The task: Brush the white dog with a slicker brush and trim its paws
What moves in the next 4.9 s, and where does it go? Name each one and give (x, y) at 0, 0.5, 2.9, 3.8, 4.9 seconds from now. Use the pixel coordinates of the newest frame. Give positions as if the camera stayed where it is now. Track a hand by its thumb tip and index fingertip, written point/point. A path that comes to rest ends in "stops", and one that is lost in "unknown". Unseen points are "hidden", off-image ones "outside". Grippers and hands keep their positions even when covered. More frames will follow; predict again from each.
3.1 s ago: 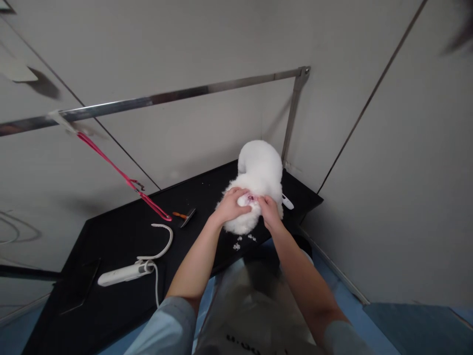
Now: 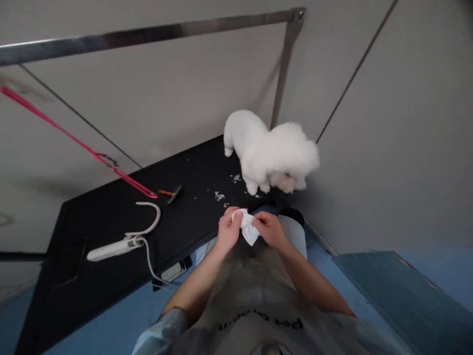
fluffy white dog: (266, 153) (266, 153) (248, 156) (250, 159) (253, 157)
white tissue wipe: (248, 226) (284, 212) (245, 199) (262, 212) (281, 201)
left hand: (243, 210)/(247, 216) (282, 205)/(276, 205) (238, 171)/(233, 173) (254, 153)/(250, 154) unknown
right hand: (250, 219)/(249, 225) (293, 209)/(292, 204) (242, 189)/(240, 194) (237, 212)/(234, 214) (255, 205)/(248, 197)

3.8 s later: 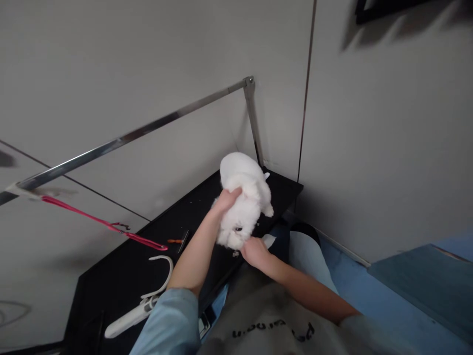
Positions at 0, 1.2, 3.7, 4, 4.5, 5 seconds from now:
white tissue wipe: (268, 241) (280, 226) (249, 220) (248, 224) (252, 219) (251, 219)
right hand: (244, 247)/(242, 250) (257, 236)/(249, 230) (244, 222)/(241, 217) (245, 223)/(244, 224) stops

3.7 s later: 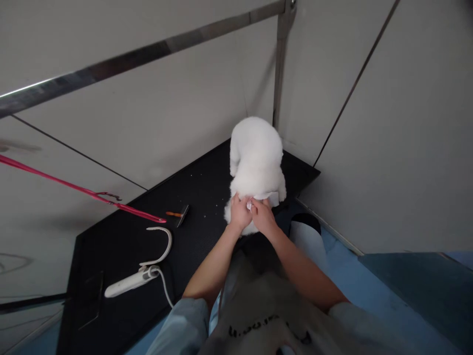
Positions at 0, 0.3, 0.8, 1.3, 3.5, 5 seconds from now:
fluffy white dog: (255, 170) (254, 170) (256, 172) (254, 172) (257, 179) (263, 179)
white tissue wipe: (259, 204) (257, 208) (263, 204) (261, 204) (311, 198) (288, 221)
left hand: (252, 206)/(253, 198) (255, 210)/(252, 203) (257, 211)/(252, 201) (256, 212)/(252, 202) (265, 193)/(255, 200) (271, 221)/(275, 221)
right hand: (253, 206)/(249, 200) (254, 207)/(252, 208) (257, 209)/(252, 207) (258, 207)/(254, 208) (303, 202)/(297, 192) (277, 228)/(285, 203)

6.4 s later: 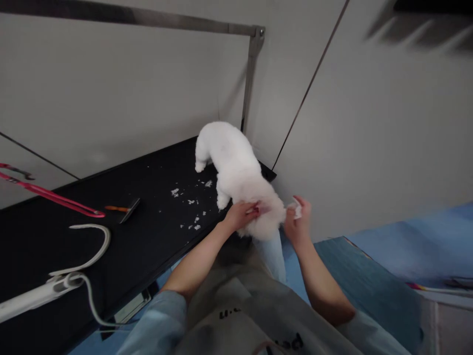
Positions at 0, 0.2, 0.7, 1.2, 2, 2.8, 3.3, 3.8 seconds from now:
fluffy white dog: (238, 173) (236, 173) (234, 172) (223, 179) (226, 180) stops
white tissue wipe: (254, 210) (255, 210) (249, 207) (224, 213) (241, 223) (253, 222) (261, 220) (240, 218)
left hand: (256, 214)/(258, 204) (255, 213)/(256, 209) (246, 214)/(247, 207) (225, 224)/(223, 218) (232, 224)/(232, 224) (239, 221)/(237, 222) (240, 223)/(242, 219) (239, 222)/(242, 215)

